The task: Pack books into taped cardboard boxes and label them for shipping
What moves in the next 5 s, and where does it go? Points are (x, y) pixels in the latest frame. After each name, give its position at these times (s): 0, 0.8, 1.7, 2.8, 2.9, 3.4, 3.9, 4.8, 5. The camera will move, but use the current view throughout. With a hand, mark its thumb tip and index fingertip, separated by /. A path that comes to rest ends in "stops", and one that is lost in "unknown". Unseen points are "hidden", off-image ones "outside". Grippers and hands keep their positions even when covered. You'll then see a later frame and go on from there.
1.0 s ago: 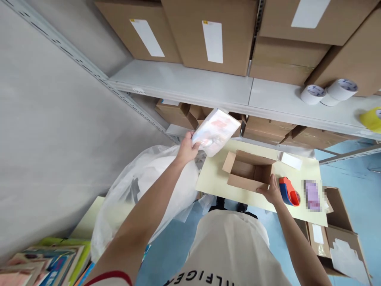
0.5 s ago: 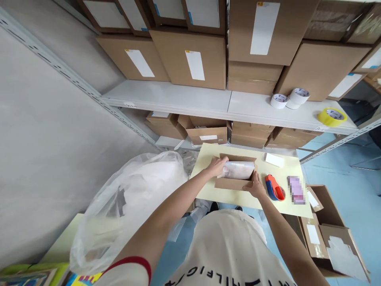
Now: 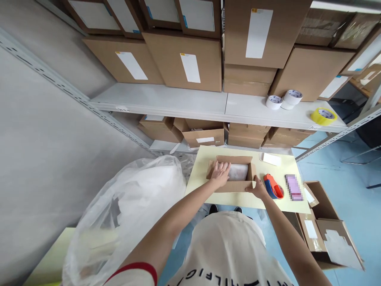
orange and blue tape dispenser: (273, 187) (273, 187) (273, 187) (264, 171) (249, 168) (244, 170) (243, 174) stops
left hand: (228, 177)/(231, 166) (218, 188)/(222, 176) (217, 174)/(216, 164) (230, 185)/(231, 173) (230, 188)/(232, 175) (230, 167)/(232, 168) (213, 170)/(215, 174) unknown
right hand: (245, 189)/(251, 176) (254, 190)/(247, 177) (246, 175)/(242, 169) (268, 171)/(269, 178) (255, 163)/(260, 172) (245, 163)/(254, 170) (247, 167)/(253, 175) stops

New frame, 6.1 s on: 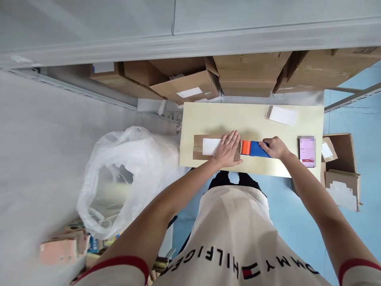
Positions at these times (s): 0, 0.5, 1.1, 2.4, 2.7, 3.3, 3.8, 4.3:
orange and blue tape dispenser: (255, 149) (253, 148) (277, 148) (274, 154) (274, 154) (266, 154) (268, 157) (248, 171)
left hand: (243, 161)/(241, 136) (244, 160)/(245, 151) (219, 146)/(211, 133) (207, 150)/(199, 131) (212, 150)/(209, 129) (255, 139)/(255, 130) (262, 143)/(258, 144) (237, 145)/(234, 144)
right hand: (259, 142)/(266, 151) (253, 144)/(260, 148) (276, 155)/(275, 153) (233, 148)/(241, 138) (260, 165)/(268, 157) (265, 161)/(265, 165) (274, 160)/(264, 169) (252, 171)/(241, 179)

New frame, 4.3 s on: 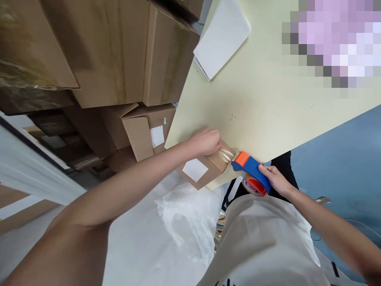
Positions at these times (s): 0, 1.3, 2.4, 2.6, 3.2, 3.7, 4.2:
small cardboard box: (202, 163) (192, 153) (193, 156) (188, 161) (189, 159) (191, 150) (190, 149)
orange and blue tape dispenser: (252, 172) (207, 130) (219, 145) (210, 143) (236, 170) (209, 130) (242, 175)
left hand: (218, 145)/(213, 150) (200, 141)/(191, 119) (191, 150)/(168, 137) (202, 152)/(182, 132) (194, 144)/(168, 129) (202, 151)/(173, 130) (198, 148)/(168, 130)
right hand: (259, 165)/(257, 179) (209, 136)/(208, 109) (230, 159)/(219, 129) (221, 152)/(206, 127) (246, 178)/(236, 150) (217, 140)/(204, 112) (256, 182)/(244, 156)

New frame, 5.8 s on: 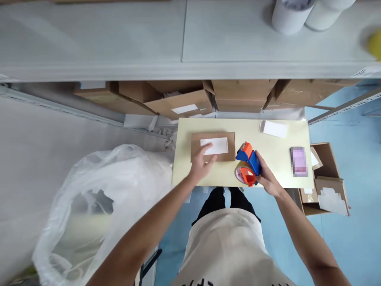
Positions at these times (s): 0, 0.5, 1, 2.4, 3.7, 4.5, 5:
small cardboard box: (213, 147) (193, 164) (193, 164) (215, 147) (225, 155) stops
orange and blue tape dispenser: (248, 164) (222, 160) (228, 130) (256, 20) stops
left hand: (217, 154)/(214, 143) (222, 185)/(224, 160) (216, 133)/(221, 127) (201, 168)/(196, 153) (206, 151)/(201, 141) (262, 140)/(257, 136) (265, 136)/(261, 133)
right hand: (253, 176)/(256, 150) (228, 179)/(222, 164) (236, 162)/(249, 142) (231, 165)/(231, 151) (248, 150)/(248, 149) (275, 140)/(271, 136) (281, 138)/(277, 140)

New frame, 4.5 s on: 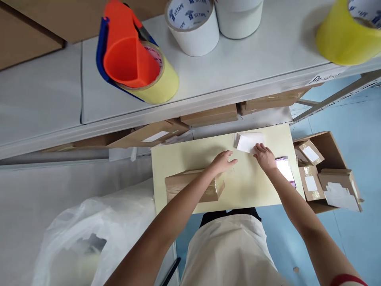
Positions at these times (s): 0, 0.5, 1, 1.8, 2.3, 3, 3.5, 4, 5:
white shipping label: (250, 142) (250, 142) (250, 141) (252, 144) (231, 142) (238, 146) (230, 143) (182, 233) outside
left hand: (236, 161)/(234, 154) (240, 155)/(237, 150) (241, 148)/(241, 140) (241, 145)/(243, 145) (220, 144)/(207, 135) (236, 139)/(239, 142) (220, 133)/(222, 135) (172, 240)/(179, 218) outside
right hand: (256, 154)/(252, 149) (261, 150)/(259, 153) (256, 148)/(261, 150) (260, 148)/(267, 135) (245, 139)/(244, 143) (247, 142)/(243, 140) (236, 146)/(239, 131) (206, 210)/(224, 184) outside

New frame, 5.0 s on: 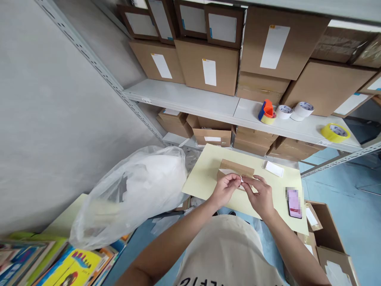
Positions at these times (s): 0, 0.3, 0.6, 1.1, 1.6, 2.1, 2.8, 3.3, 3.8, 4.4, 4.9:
white shipping label: (235, 178) (237, 171) (233, 166) (228, 163) (235, 161) (231, 159) (241, 176) (237, 176) (236, 173) (235, 172) (236, 175)
white label backing paper: hidden hidden hidden (209, 160) (199, 120) hidden hidden hidden hidden hidden hidden
left hand: (244, 179)/(241, 183) (246, 177)/(244, 182) (239, 171)/(237, 177) (201, 155)/(198, 155) (202, 126)/(204, 123) (231, 178)/(226, 169) (230, 174)/(226, 178) (225, 174)/(222, 171) (225, 172)/(223, 169) (230, 171)/(231, 169) (224, 192)/(233, 177)
right hand: (243, 182)/(238, 181) (244, 181)/(242, 181) (240, 173)/(240, 176) (238, 162)/(240, 166) (238, 162)/(240, 168) (238, 161)/(240, 167) (253, 178)/(251, 179) (245, 176)/(244, 179) (244, 173)/(243, 175) (240, 173)/(240, 170) (233, 189)/(237, 175)

